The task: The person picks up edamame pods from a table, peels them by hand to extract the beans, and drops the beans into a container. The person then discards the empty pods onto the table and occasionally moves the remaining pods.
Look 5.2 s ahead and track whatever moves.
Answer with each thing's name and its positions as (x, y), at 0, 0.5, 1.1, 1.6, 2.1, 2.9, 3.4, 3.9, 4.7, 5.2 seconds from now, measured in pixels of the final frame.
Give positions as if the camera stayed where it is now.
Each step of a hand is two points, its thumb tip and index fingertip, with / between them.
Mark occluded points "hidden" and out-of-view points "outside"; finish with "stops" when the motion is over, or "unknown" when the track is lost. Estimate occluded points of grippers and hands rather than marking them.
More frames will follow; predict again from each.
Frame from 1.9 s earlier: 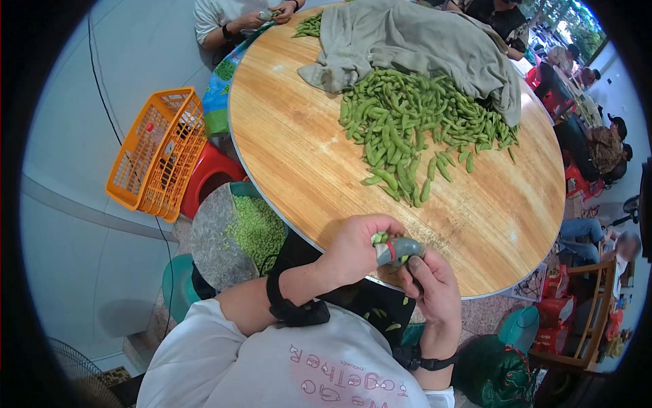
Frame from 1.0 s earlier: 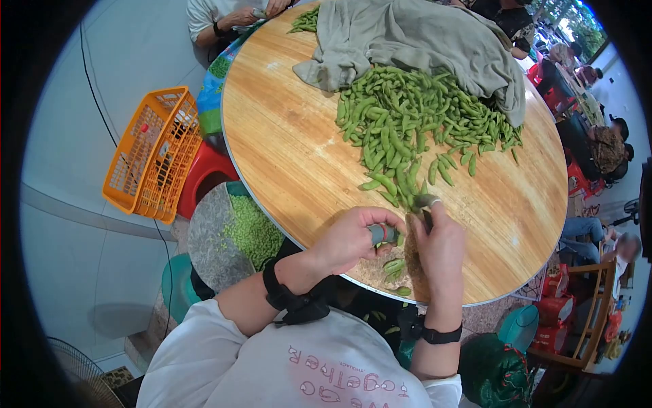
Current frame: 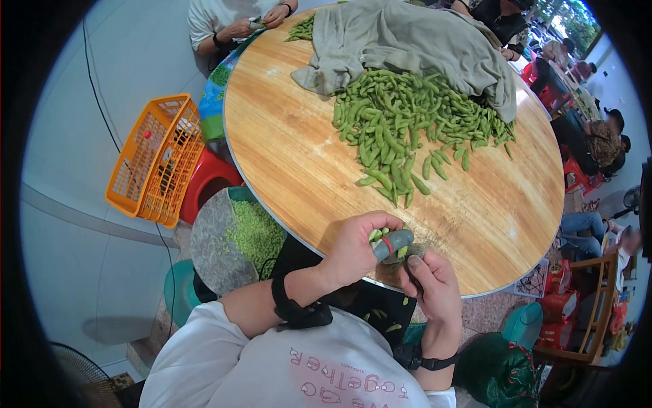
green edamame pod: (401, 251) (404, 256) (405, 225) (397, 232) hidden hidden hidden hidden hidden hidden
green edamame pod: hidden hidden hidden hidden hidden hidden (392, 198) (392, 198) (401, 212) (394, 239)
left hand: (402, 241)/(405, 233) (397, 254)/(405, 245) (403, 230)/(420, 204) (394, 237)/(398, 226) (222, 195)/(225, 187) (390, 220)/(404, 194) (390, 291)/(404, 286) (406, 238)/(415, 231) (382, 237)/(392, 217) (389, 228)/(391, 217)
right hand: (412, 256)/(406, 275) (415, 254)/(405, 259) (425, 219)/(418, 220) (416, 219)/(414, 224) (389, 212)/(399, 207) (428, 214)/(437, 217) (440, 225)/(448, 222) (416, 240)/(413, 248) (414, 216)/(409, 222) (409, 245)/(403, 261)

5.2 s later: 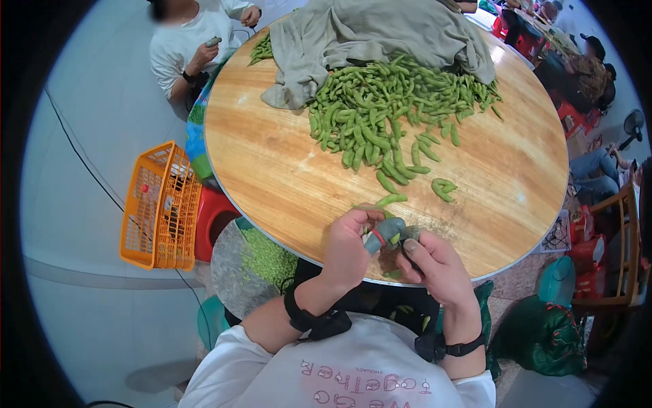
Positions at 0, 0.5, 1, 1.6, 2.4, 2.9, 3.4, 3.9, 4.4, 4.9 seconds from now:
green edamame pod: (390, 200) (390, 200) (390, 200) (390, 200) (390, 222) (396, 234) (395, 217) (403, 201) (393, 231) (391, 242)
left hand: (386, 228)/(385, 216) (408, 239)/(408, 233) (398, 238)/(403, 216) (371, 233)/(381, 212) (380, 215)/(389, 203) (394, 232)/(393, 233) (406, 227)/(402, 210) (395, 221)/(405, 201) (393, 233)/(395, 190) (399, 235)/(405, 205)
right hand: (407, 242)/(405, 259) (416, 242)/(413, 254) (417, 225)/(420, 214) (411, 216)/(412, 211) (397, 232)/(399, 234) (407, 240)/(399, 254) (416, 232)/(418, 238) (397, 233)/(412, 239) (412, 203)/(412, 202) (407, 211)/(407, 205)

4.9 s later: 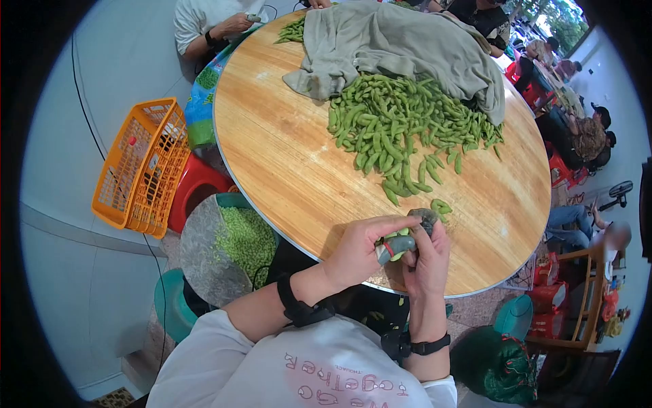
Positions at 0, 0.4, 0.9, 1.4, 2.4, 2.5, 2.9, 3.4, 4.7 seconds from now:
green edamame pod: (398, 248) (394, 252) (408, 247) (399, 264) hidden hidden hidden hidden hidden
green edamame pod: (390, 195) (390, 195) (390, 195) (397, 215) (394, 254) (397, 263) (393, 227) (396, 237) hidden
short green edamame pod: (436, 206) (436, 206) (436, 206) (436, 206) (436, 206) (436, 206) (436, 206) (436, 206) (423, 229)
left hand: (406, 243)/(419, 217) (398, 241)/(402, 229) (397, 255)/(408, 250) (365, 266)/(393, 255) (400, 242)/(396, 244) (403, 253)/(395, 250) (403, 240)/(404, 232) (400, 234)/(416, 208) (405, 250)/(425, 235)
right hand: (416, 223)/(417, 218) (410, 227)/(412, 220) (423, 234)/(430, 218) (408, 228)/(421, 230) (406, 255)/(397, 264) (407, 258)/(395, 265) (406, 241)/(404, 249) (415, 226)/(410, 229) (430, 240)/(434, 239)

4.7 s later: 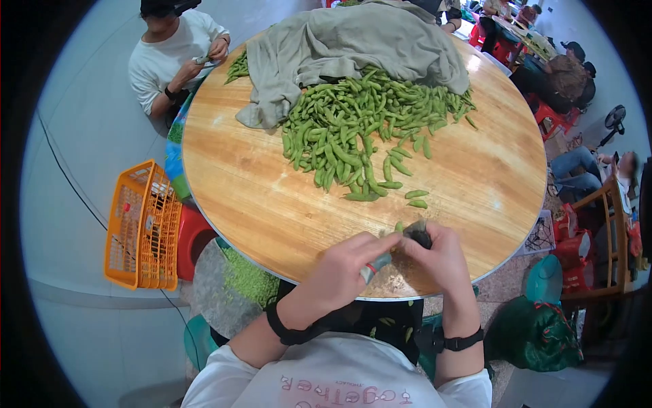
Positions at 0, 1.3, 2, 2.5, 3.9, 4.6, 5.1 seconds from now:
short green edamame pod: (399, 228) (370, 262) (382, 236) (383, 269) hidden hidden hidden
short green edamame pod: (418, 203) (418, 203) (418, 203) (418, 203) (414, 200) (377, 250) (371, 241)
left hand: (376, 258)/(392, 238) (357, 255)/(362, 250) (371, 242)/(378, 233) (364, 244)/(372, 239) (340, 226)/(350, 225) (373, 247)/(370, 236) (371, 249)/(369, 237)
right hand: (404, 240)/(410, 237) (377, 261)/(369, 270) (395, 241)/(386, 242) (381, 257)/(375, 263) (423, 208)/(429, 199) (391, 247)/(389, 266) (381, 244)/(377, 255)

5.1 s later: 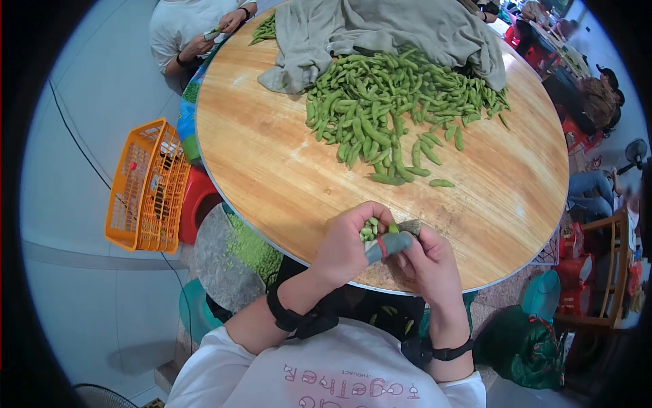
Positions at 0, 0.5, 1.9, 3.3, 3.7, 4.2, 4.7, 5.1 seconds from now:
short green edamame pod: (393, 230) (365, 212) hidden hidden hidden hidden hidden hidden
short green edamame pod: (441, 183) (433, 182) (393, 231) hidden hidden hidden hidden hidden
green edamame pod: (419, 171) (419, 171) (419, 171) (420, 178) (381, 221) (394, 252) (403, 258) (385, 211)
left hand: (393, 238)/(392, 225) (363, 216)/(376, 205) (397, 249)/(399, 236) (216, 235)/(217, 227) (295, 208)/(318, 195) (389, 242)/(394, 234) (405, 265)/(404, 253) (382, 232)/(390, 215)
right hand: (404, 234)/(398, 245) (435, 176)/(445, 188) (403, 244)/(396, 251) (428, 191)/(435, 178) (391, 230)/(384, 230) (412, 251)/(402, 268) (412, 257)/(407, 268) (398, 225)/(396, 237)

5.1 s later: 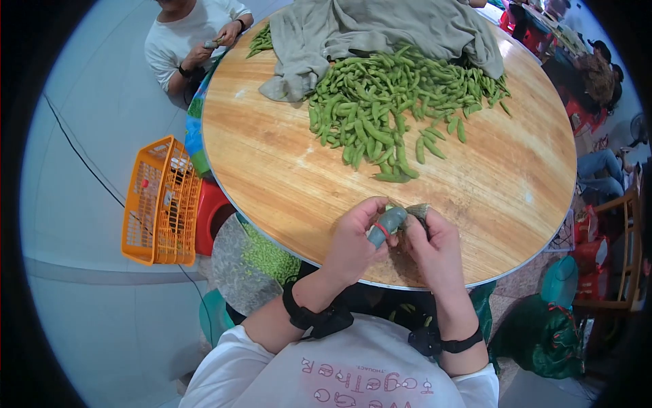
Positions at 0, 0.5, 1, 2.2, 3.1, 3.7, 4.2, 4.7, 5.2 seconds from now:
green edamame pod: hidden (402, 184) (397, 254) (397, 239) (392, 237) (405, 238) (409, 246) (404, 240) (394, 263)
left hand: (390, 230)/(396, 213) (369, 235)/(379, 217) (387, 258)/(390, 247) (393, 228)/(397, 222) (405, 251)/(403, 230) (389, 234)/(397, 224) (403, 250)/(404, 237) (400, 254)/(403, 241) (388, 252)/(392, 242)
right hand: (405, 222)/(404, 234) (409, 192)/(420, 186) (403, 241)/(410, 241) (416, 239)/(411, 262) (415, 251)/(413, 256) (418, 240)/(414, 250) (415, 246)/(407, 259) (414, 252)/(411, 256) (400, 259)/(399, 262)

